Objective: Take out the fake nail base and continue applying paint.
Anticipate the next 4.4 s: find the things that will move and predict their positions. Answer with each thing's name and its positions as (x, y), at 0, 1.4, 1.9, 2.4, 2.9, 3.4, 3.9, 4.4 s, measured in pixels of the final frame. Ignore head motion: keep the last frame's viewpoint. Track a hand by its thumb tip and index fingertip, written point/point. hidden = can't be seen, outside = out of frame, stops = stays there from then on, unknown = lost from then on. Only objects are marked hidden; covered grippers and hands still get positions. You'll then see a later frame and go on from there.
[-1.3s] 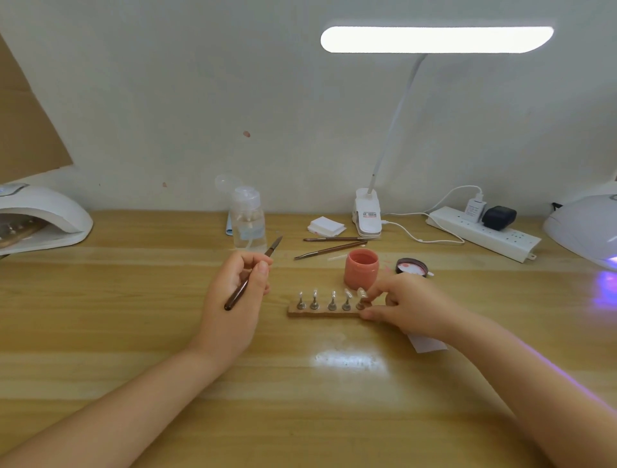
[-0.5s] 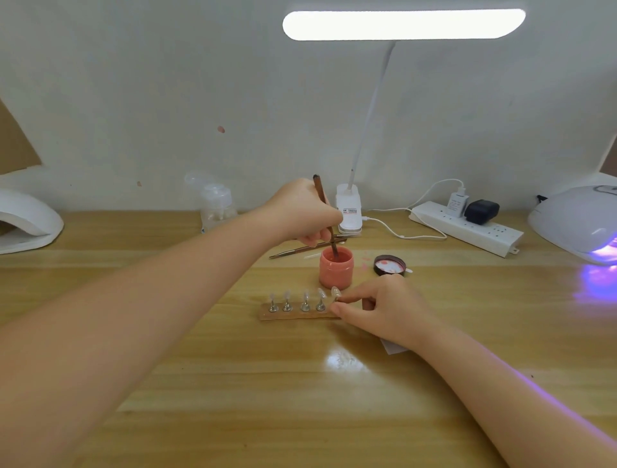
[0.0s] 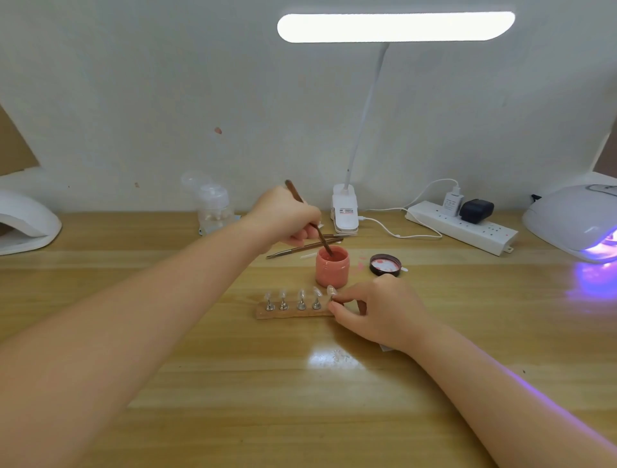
brown-handled nail brush: (309, 218) (258, 255) (281, 304) (286, 309) (283, 315) (283, 317) (280, 308) (278, 304)
fake nail on metal stand: (332, 296) (336, 286) (338, 270) stops
left hand: (311, 220)/(314, 226) (263, 247)/(279, 247) (292, 293)/(305, 283) (297, 299)/(312, 291) (294, 304)/(310, 297) (295, 306)/(311, 298) (294, 298)/(308, 290) (294, 293)/(305, 285)
right hand: (328, 300)/(328, 302) (335, 287)/(335, 292) (333, 275)/(332, 271) stops

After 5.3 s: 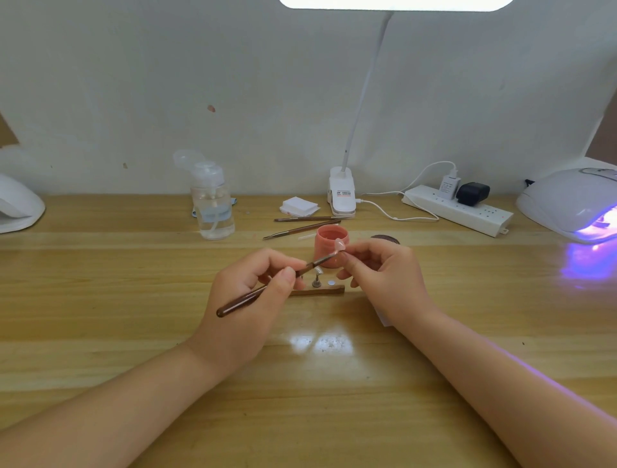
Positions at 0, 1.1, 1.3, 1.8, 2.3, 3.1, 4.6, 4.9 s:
brown-handled nail brush: (280, 281) (285, 274) (288, 275) (285, 283) (283, 277) (275, 192) (271, 204) (271, 203)
left hand: (294, 270)/(307, 266) (305, 270)/(321, 261) (300, 267)/(324, 262) (294, 272)/(311, 262) (291, 265)/(307, 261) (303, 186)/(300, 197) (280, 197)/(280, 207) (280, 193)/(279, 204)

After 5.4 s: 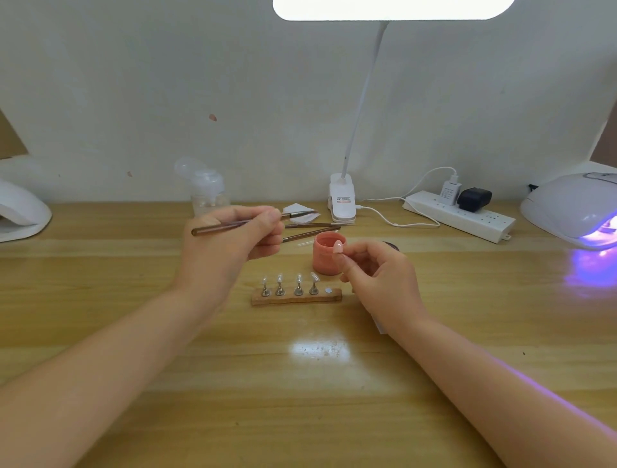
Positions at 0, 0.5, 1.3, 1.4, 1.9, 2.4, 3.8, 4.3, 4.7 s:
brown-handled nail brush: (255, 221) (282, 287) (277, 282) (283, 285) (281, 301) (266, 290) (281, 282) (283, 287) (279, 281)
left hand: (272, 213)/(277, 215) (296, 276)/(318, 256) (288, 267)/(308, 255) (294, 272)/(314, 259) (296, 285)/(315, 282) (280, 273)/(303, 273) (296, 273)/(313, 257) (298, 276)/(316, 263) (299, 278)/(314, 271)
right hand: (334, 252)/(336, 254) (337, 261)/(335, 254) (336, 262)/(333, 258) (335, 265)/(332, 260) (334, 264)/(333, 261) (330, 265)/(330, 263) (331, 262)/(331, 260) stops

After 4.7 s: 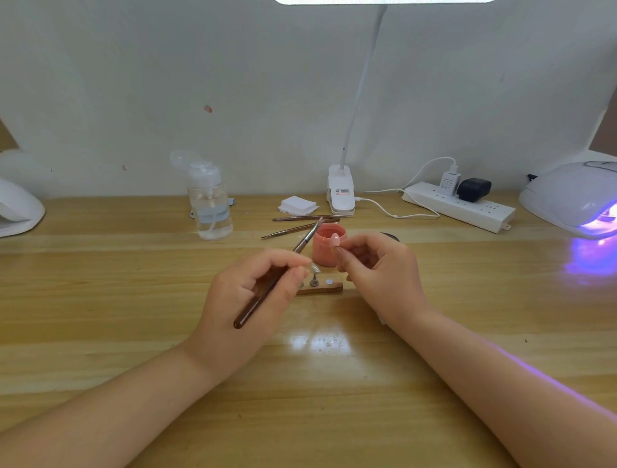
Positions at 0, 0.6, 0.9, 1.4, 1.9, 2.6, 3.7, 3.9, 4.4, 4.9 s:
brown-handled nail brush: (280, 271) (282, 294) (281, 283) (267, 288) (271, 283) (275, 293) (272, 277) (270, 271) (244, 257) (240, 259)
fake nail on metal stand: (335, 242) (334, 244) (334, 245) (334, 244) (331, 246) (330, 248) (335, 244) (334, 244) (338, 249) (332, 271)
left hand: (300, 268)/(315, 261) (294, 280)/(311, 272) (291, 271)/(309, 264) (277, 270)/(297, 272) (281, 264)/(300, 263) (286, 275)/(307, 274) (281, 261)/(300, 265) (277, 256)/(296, 258) (247, 241)/(269, 240) (240, 243)/(261, 245)
right hand: (334, 251)/(334, 247) (333, 253)/(333, 249) (333, 252)/(332, 250) (333, 251)/(333, 249) (334, 252)/(333, 252) (335, 253)/(334, 251) (330, 250)/(329, 250) (329, 250)/(328, 249) (334, 251)/(339, 261) (326, 275)/(330, 280)

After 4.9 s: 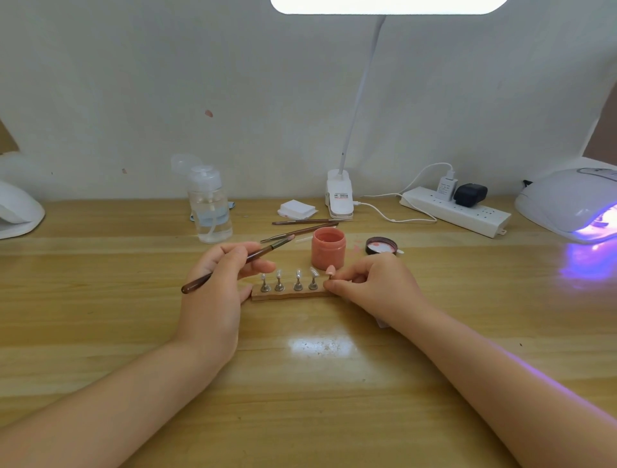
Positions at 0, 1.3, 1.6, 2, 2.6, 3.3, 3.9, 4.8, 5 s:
brown-handled nail brush: (240, 262) (253, 269) (269, 279) (285, 287) (276, 296) (273, 270) (285, 289) (258, 227) (281, 184)
fake nail on metal stand: (331, 275) hidden hidden hidden hidden (345, 270) hidden hidden hidden
fake nail on metal stand: (313, 280) (330, 274) (333, 266) (335, 253) (334, 254) (336, 231) (337, 258) stops
left hand: (240, 247)/(261, 249) (256, 255)/(277, 258) (278, 268)/(293, 253) (298, 278)/(314, 265) (289, 279)/(307, 273) (291, 264)/(299, 244) (299, 277)/(318, 262) (273, 220)/(286, 221) (293, 189)/(302, 201)
right hand: (324, 279)/(329, 284) (330, 271)/(334, 277) (334, 269)/(334, 269) (337, 258)/(334, 252) (335, 257)/(333, 253) (333, 236)/(333, 237) (339, 262)/(335, 258) (340, 263)/(339, 263) (338, 266)/(335, 267)

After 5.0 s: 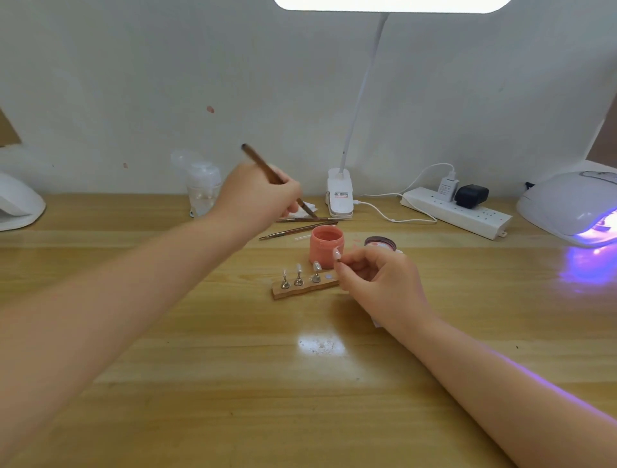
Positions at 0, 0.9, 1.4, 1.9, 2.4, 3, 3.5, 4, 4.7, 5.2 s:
brown-handled nail brush: (280, 181) (280, 200) (267, 208) (258, 225) (255, 250) (283, 291) (280, 299) (285, 287) (274, 290) (284, 290)
left hand: (292, 186)/(300, 198) (286, 202)/(292, 206) (274, 207)/(279, 211) (264, 222)/(270, 224) (270, 239)/(286, 237) (300, 282)/(315, 269) (297, 284)/(313, 274) (301, 278)/(317, 262) (291, 275)/(308, 265) (302, 279)/(319, 266)

